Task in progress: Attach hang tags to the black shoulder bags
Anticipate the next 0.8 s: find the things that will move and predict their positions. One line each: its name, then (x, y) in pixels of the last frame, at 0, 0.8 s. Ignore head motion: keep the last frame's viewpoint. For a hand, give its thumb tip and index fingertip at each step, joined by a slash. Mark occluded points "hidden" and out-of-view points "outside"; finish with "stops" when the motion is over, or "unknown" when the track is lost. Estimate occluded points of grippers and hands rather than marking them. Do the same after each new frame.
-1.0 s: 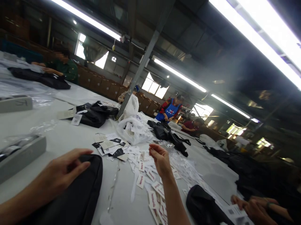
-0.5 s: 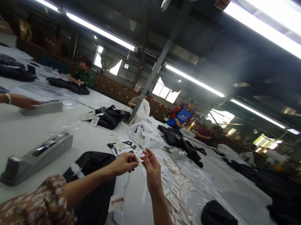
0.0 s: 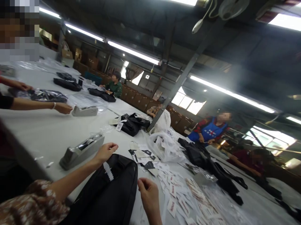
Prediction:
left hand: (122, 150)/(122, 152) (113, 164)/(115, 165)
right hand: (138, 178)/(136, 181) (120, 165)/(117, 166)

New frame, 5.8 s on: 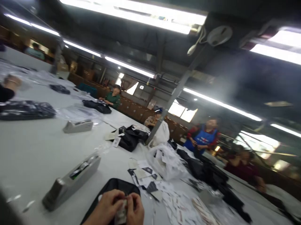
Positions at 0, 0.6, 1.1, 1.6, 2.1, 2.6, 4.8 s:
small white hang tag with red logo: (121, 214) (124, 205) (123, 204) (122, 203) (123, 202) (119, 200) hidden
left hand: (123, 199)/(126, 199) (124, 197)/(121, 205) unknown

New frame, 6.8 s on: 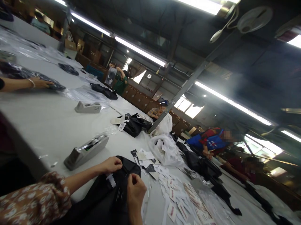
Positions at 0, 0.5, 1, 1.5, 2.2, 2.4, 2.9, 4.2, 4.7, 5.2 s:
bunch of black and white hang tags: (120, 197) (118, 189) (117, 182) (117, 175) (117, 174) (117, 175) (125, 188) (131, 183) (133, 180) (125, 171)
left hand: (122, 166)/(120, 170) (122, 167)/(125, 167) (121, 165)/(122, 168) (126, 154)/(126, 156) (128, 158)/(127, 159) (126, 153)/(125, 157) (114, 174)/(115, 169) (129, 167)/(125, 174) (123, 155)/(124, 155) (129, 167)/(129, 170)
right hand: (132, 175)/(129, 176) (129, 172)/(125, 174) (126, 167)/(123, 168) (129, 160)/(127, 158) (128, 160)/(126, 162) (133, 161)/(130, 161) (135, 182)/(133, 184) (134, 181)/(132, 174) (135, 177)/(133, 178) (128, 172)/(130, 167)

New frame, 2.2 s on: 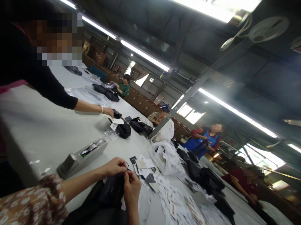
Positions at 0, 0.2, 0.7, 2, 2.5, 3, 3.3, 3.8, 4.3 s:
small white hang tag with red logo: hidden hidden hidden (105, 197) (105, 197) (110, 199) (113, 201) (117, 203) (114, 195)
bunch of black and white hang tags: (113, 189) (114, 189) (121, 205) (129, 201) (132, 198) (123, 186) (127, 179) (113, 182) (101, 178)
left hand: (127, 169)/(126, 170) (125, 163)/(124, 167) (110, 187)/(112, 181) (127, 181)/(123, 189) (122, 167)/(124, 167) (128, 183)/(128, 184) (128, 171)/(129, 176) (116, 182)/(121, 179) (103, 178)/(110, 154)
right hand: (127, 172)/(124, 173) (132, 173)/(129, 173) (134, 199)/(131, 201) (133, 199)/(131, 190) (134, 194)/(132, 195) (127, 188)/(129, 180) (121, 191)/(122, 178) (132, 187)/(130, 203) (124, 175)/(121, 173)

